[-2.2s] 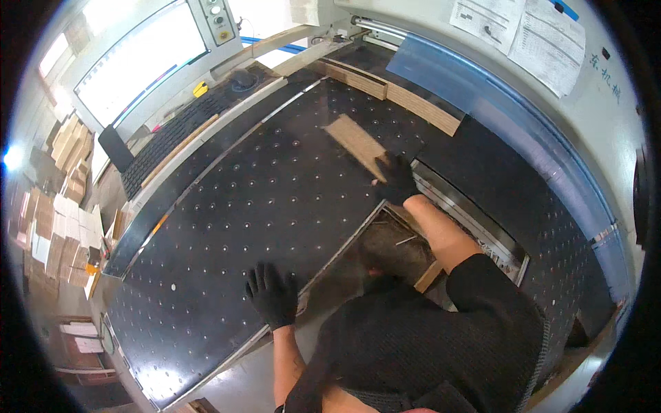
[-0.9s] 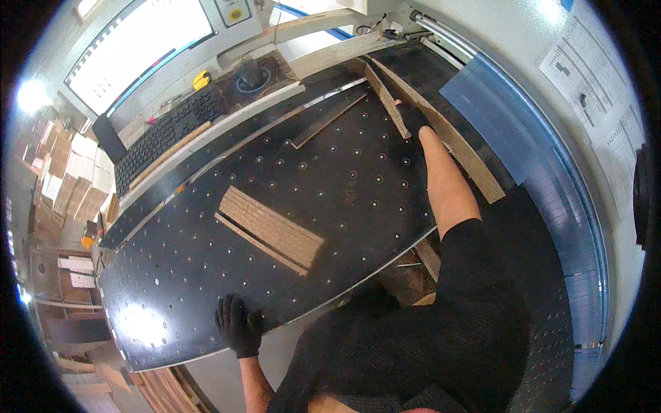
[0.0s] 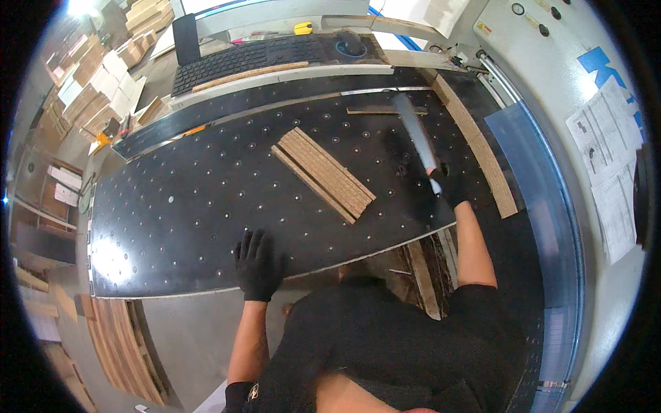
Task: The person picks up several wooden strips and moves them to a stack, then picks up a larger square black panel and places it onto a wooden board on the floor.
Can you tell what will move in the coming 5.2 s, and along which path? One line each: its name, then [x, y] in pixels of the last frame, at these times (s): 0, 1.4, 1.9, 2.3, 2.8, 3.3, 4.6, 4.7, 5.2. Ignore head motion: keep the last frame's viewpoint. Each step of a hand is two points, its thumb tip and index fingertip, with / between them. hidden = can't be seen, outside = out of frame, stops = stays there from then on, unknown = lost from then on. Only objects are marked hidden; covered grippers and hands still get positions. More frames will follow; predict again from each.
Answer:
bundle of wooden strips: [325, 174] [325, 174] [321, 175] [268, 214] [177, 279] [120, 299] [71, 333] [75, 343] [86, 345]
black-faced wooden strip: [417, 140] [283, 213] [283, 213] [249, 239] [163, 302] [114, 313] hidden hidden hidden
black-faced wooden strip: [385, 110] [374, 128] [334, 155] [279, 194] [189, 259] [126, 283] hidden hidden hidden
left hand: [278, 254]/[268, 239] [279, 255]/[264, 239] [287, 264]/[272, 243] [255, 297]/[255, 279] [167, 295]/[184, 282] [121, 309]/[124, 299] [69, 331]/[75, 332] [75, 344]/[78, 342] [85, 347]/[91, 347]
right hand: [429, 168]/[439, 153] [379, 133]/[387, 128] [319, 196]/[331, 147] [266, 238]/[278, 187] [175, 300]/[176, 259] [120, 315]/[121, 287] [71, 333]/[69, 325] [74, 341]/[74, 339] [80, 341]/[84, 343]

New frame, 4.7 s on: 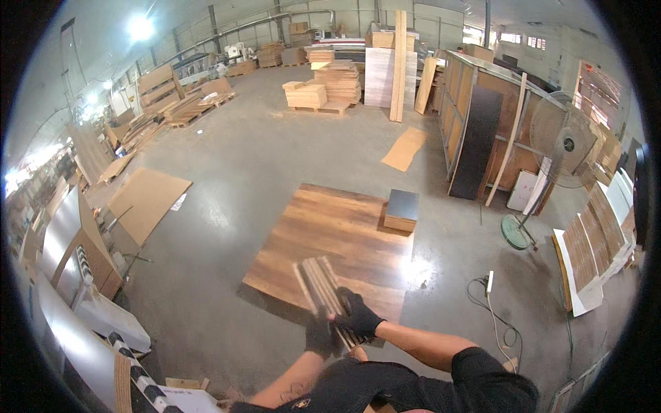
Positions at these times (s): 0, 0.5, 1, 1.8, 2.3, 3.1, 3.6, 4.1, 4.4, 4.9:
bundle of wooden strips: [328, 299] [332, 282] [476, 65] hidden hidden hidden hidden hidden hidden hidden
left hand: [324, 307]/[329, 309] [326, 287]/[327, 292] [457, 76]/[453, 77] [348, 344]/[334, 348] [409, 405]/[402, 403] outside unknown
right hand: [329, 319]/[339, 289] [337, 289]/[336, 272] [485, 84]/[484, 81] [449, 254]/[447, 258] [399, 280]/[397, 281] [215, 412]/outside unknown

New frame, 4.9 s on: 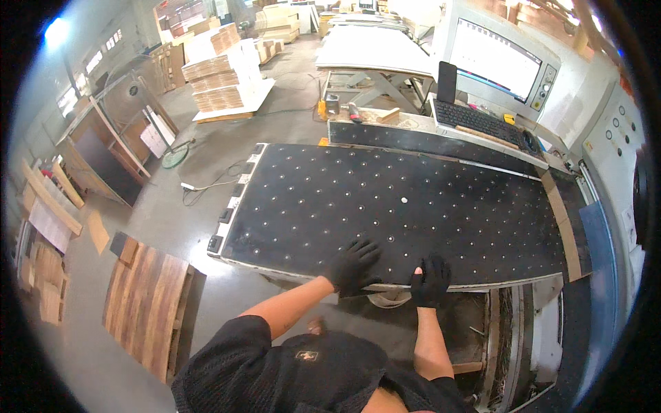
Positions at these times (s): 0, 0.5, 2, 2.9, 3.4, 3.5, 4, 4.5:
left hand: [378, 277]/[378, 253] [378, 286]/[381, 261] [370, 289]/[382, 271] [368, 284]/[378, 269] stops

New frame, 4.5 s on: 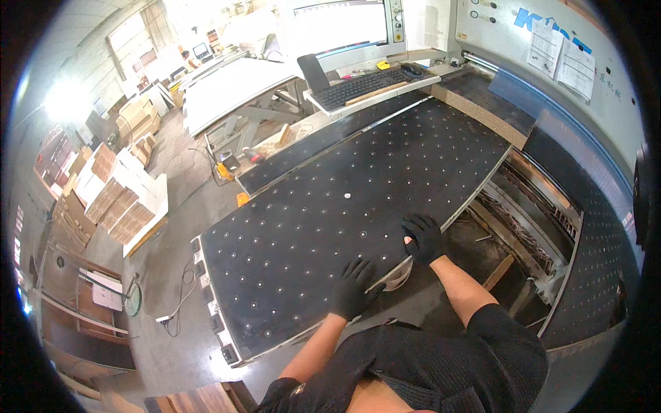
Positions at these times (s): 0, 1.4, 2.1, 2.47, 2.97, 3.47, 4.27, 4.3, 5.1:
left hand: [381, 285]/[373, 267] [432, 369]/[461, 346] [472, 385]/[499, 359] [461, 368]/[487, 340] [360, 283]/[350, 265] [355, 277]/[341, 268] [370, 283]/[358, 272] [370, 283]/[359, 272] [331, 270]/[321, 262]
right hand: [408, 240]/[407, 226] [406, 239]/[405, 225] [404, 241]/[403, 226] [408, 238]/[408, 225] [407, 228]/[408, 224] [406, 234]/[405, 226] [407, 225]/[407, 219] [407, 224]/[407, 219] [512, 133]/[505, 136]

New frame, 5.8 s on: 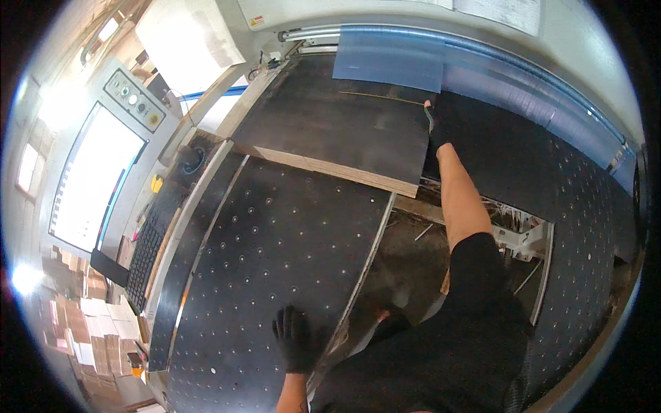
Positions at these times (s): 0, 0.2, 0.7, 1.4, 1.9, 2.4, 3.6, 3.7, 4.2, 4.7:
stack of large black panels: [364, 126] [364, 134] [363, 140] [376, 160] [384, 167] [360, 244] [209, 359] [201, 353] [196, 355] [194, 356]
stack of small black panels: [270, 126] [270, 126] [270, 126] [276, 140] [283, 145] stops
stack of small black panels: [304, 74] [304, 74] [304, 74] [310, 102] [305, 96] stops
left hand: [320, 330]/[301, 313] [323, 332]/[303, 316] [315, 330]/[295, 316] [327, 312]/[306, 296] [375, 245]/[364, 229] [342, 334]/[335, 318] [219, 412]/[208, 405] [205, 411]/[204, 396] [196, 406]/[183, 397] [198, 403]/[183, 398]
right hand: [424, 99]/[431, 97] [427, 110]/[433, 110] [445, 94]/[445, 94] [450, 102]/[453, 103] [460, 129]/[461, 119] [452, 200]/[445, 190] [235, 343]/[235, 331] [221, 338]/[224, 325] [217, 338]/[223, 328] [213, 342]/[213, 328]

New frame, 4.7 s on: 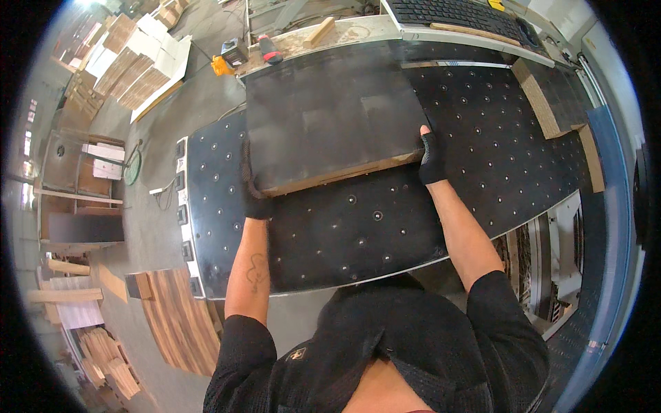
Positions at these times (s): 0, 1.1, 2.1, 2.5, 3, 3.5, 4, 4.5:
stack of large black panels: [333, 116] [347, 164] [352, 241] [355, 236] [315, 261] [314, 262] [299, 276] [184, 296]
left hand: [272, 170]/[251, 146] [287, 231]/[289, 213] [282, 291]/[296, 279] [286, 278]/[303, 268] [247, 295]/[266, 281] [239, 286]/[264, 277] [235, 298]/[255, 289] [172, 344]/[165, 333]
right hand: [420, 127]/[420, 117] [468, 175]/[453, 169] [480, 234]/[452, 234] [427, 218]/[408, 216] [416, 244]/[397, 236] [428, 247]/[405, 237] [416, 263]/[391, 249] [277, 254]/[258, 260]

